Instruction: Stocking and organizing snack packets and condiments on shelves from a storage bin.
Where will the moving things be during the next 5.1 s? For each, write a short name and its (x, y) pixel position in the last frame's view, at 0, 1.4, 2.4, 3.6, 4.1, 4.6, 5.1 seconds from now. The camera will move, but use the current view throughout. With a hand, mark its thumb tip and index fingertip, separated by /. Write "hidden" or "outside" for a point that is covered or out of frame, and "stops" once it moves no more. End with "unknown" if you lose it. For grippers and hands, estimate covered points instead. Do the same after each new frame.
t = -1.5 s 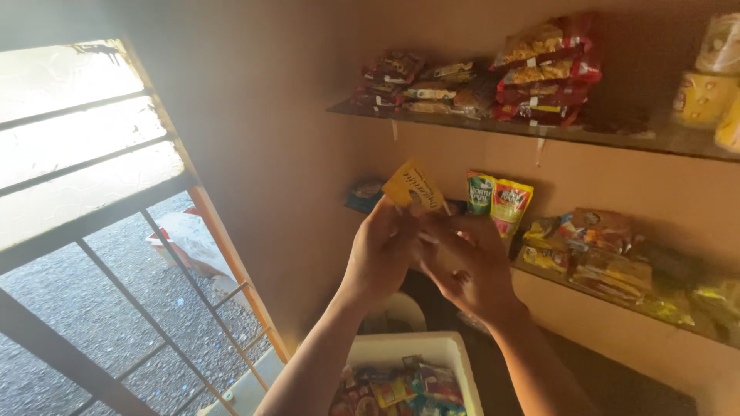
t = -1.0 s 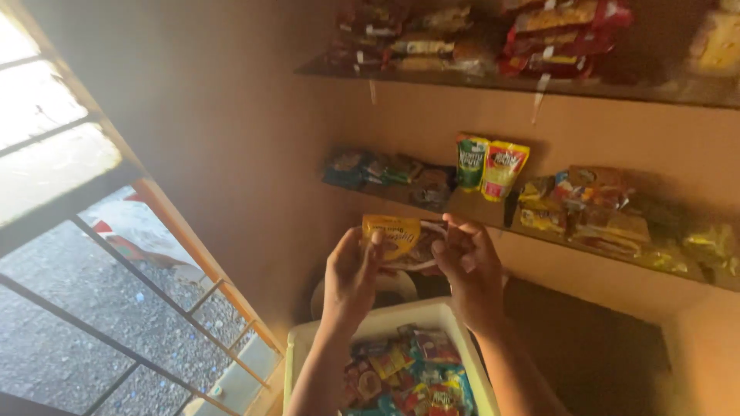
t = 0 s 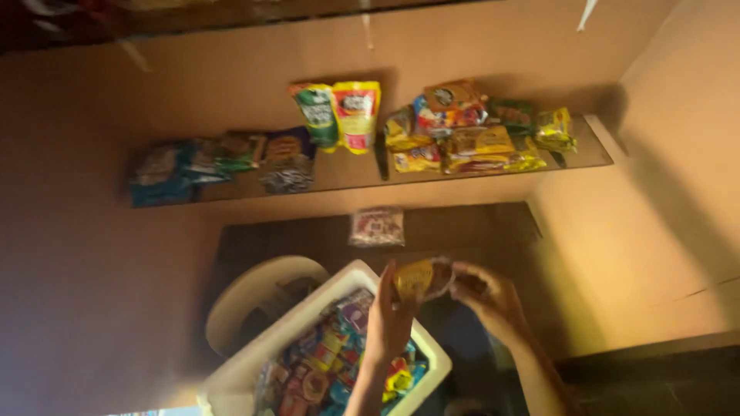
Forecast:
yellow and brown oyster sauce sachet: (423, 280) (459, 103) hidden hidden (488, 130) stops
large blue Bear Brand milk pouch: hidden hidden outside (325, 336) (371, 253) (356, 179) (378, 226)
left hand: (418, 296)/(392, 263) (456, 131)/(444, 105) outside (282, 333)/(288, 329) (341, 225)/(340, 222) (340, 193)/(283, 165) (300, 213)/(306, 186)
right hand: (454, 289)/(453, 267) (476, 125)/(479, 110) outside/(351, 406) (364, 343)/(371, 333) (407, 304)/(407, 291) (388, 242)/(379, 225) (457, 309)/(433, 169)

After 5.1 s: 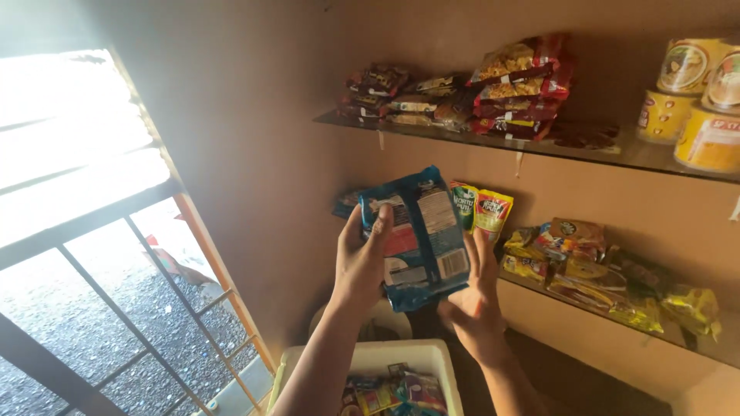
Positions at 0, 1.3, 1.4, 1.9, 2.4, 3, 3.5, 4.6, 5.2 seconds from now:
large blue Bear Brand milk pouch: (416, 239) (363, 284) (359, 283) (337, 236) (338, 174) (336, 179) (339, 186) hidden hidden
left hand: (384, 208)/(397, 206) (340, 280)/(349, 279) (340, 277)/(343, 269) (331, 246)/(319, 229) (326, 175)/(327, 166) (330, 187)/(330, 175) (332, 198)/(335, 186) outside (388, 398)/(389, 410)
right hand: (434, 309)/(467, 233) (375, 286)/(390, 263) (366, 290)/(381, 269) (341, 246)/(357, 216) (330, 178)/(344, 160) (327, 196)/(330, 185) (334, 203)/(333, 194) outside (412, 406)/(403, 414)

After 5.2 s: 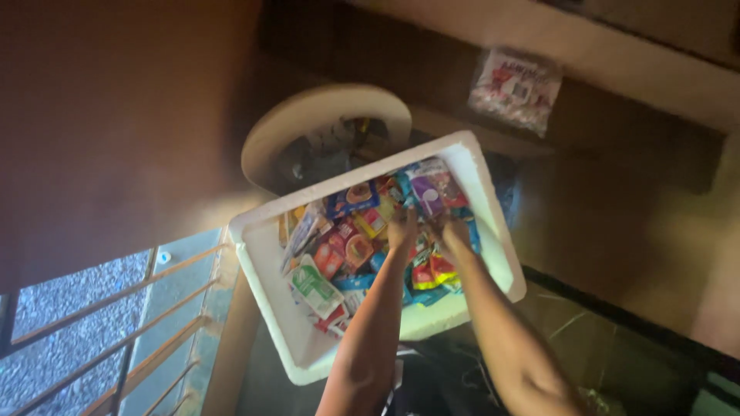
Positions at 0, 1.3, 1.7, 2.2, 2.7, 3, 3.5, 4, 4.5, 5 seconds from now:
small blue Bear Brand milk sachet: hidden (453, 230) (446, 252) outside hidden hidden hidden hidden (364, 70) outside
left hand: (414, 206)/(415, 214) (416, 270)/(411, 254) (423, 242)/(426, 236) unknown
right hand: (443, 206)/(432, 215) (448, 240)/(456, 241) (462, 257)/(456, 252) outside/(703, 248) unknown

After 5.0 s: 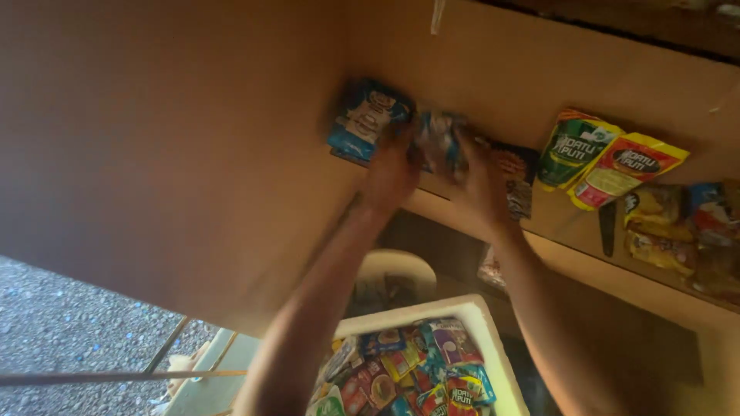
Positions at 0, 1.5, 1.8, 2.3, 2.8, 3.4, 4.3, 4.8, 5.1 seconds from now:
left hand: (416, 151)/(419, 119) outside outside outside outside outside unknown
right hand: (435, 162)/(455, 125) outside outside outside outside outside unknown

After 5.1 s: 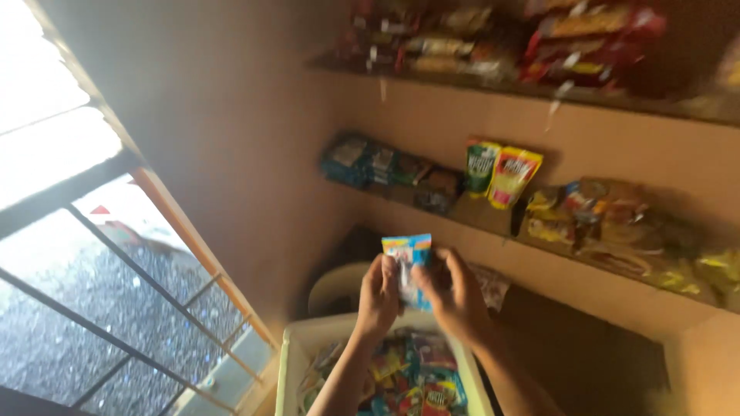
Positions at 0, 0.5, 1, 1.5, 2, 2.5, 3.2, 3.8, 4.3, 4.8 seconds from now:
small blue Bear Brand milk sachet: (408, 270) (377, 220) (380, 148) (379, 154) hidden hidden hidden (366, 164) stops
large blue Bear Brand milk pouch: outside outside outside outside outside outside (369, 404) (410, 306) (471, 228) (514, 229)
left hand: (390, 262)/(409, 265) (356, 215)/(346, 198) (361, 146)/(365, 141) (367, 167)/(367, 154) (357, 353)/(356, 347) outside outside (381, 273)/(391, 273) (493, 183)/(479, 165) (514, 148)/(488, 142)
right hand: (416, 272)/(423, 255) (386, 222)/(397, 203) (386, 150)/(386, 136) (373, 168)/(373, 155) (376, 355)/(375, 345) outside (386, 413)/outside (444, 360)/(439, 353) (464, 280)/(451, 264) (539, 135)/(527, 125)

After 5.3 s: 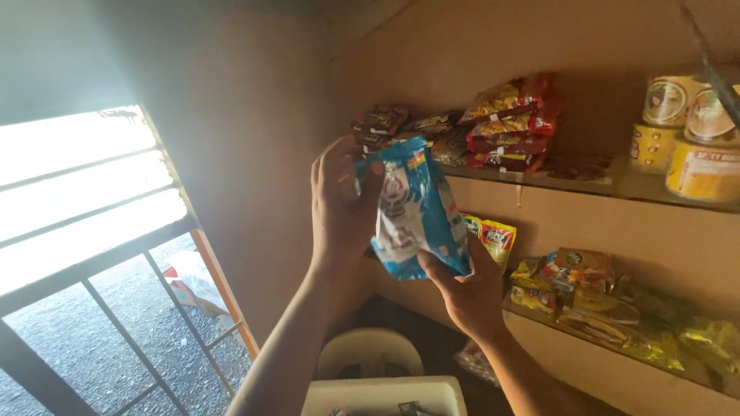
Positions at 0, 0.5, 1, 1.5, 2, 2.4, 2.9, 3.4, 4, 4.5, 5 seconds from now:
large blue Bear Brand milk pouch: (414, 211) (400, 204) (418, 208) (386, 214) (329, 268) (322, 256) (325, 201) (323, 197) (322, 197) hidden hidden
left hand: (381, 169)/(359, 141) (356, 157)/(384, 164) (364, 151)/(391, 157) (358, 173)/(357, 153) (325, 262)/(329, 247) (342, 304)/(345, 299) (336, 219)/(334, 210) (343, 213)/(337, 197) (344, 223)/(342, 209) outside outside
right hand: (423, 262)/(429, 238) (421, 279)/(475, 225) (454, 263)/(447, 244) (389, 282)/(389, 278) (380, 291)/(389, 266) (353, 298)/(370, 280) (340, 222)/(358, 207) (345, 218)/(349, 206) (349, 227)/(357, 219) outside outside

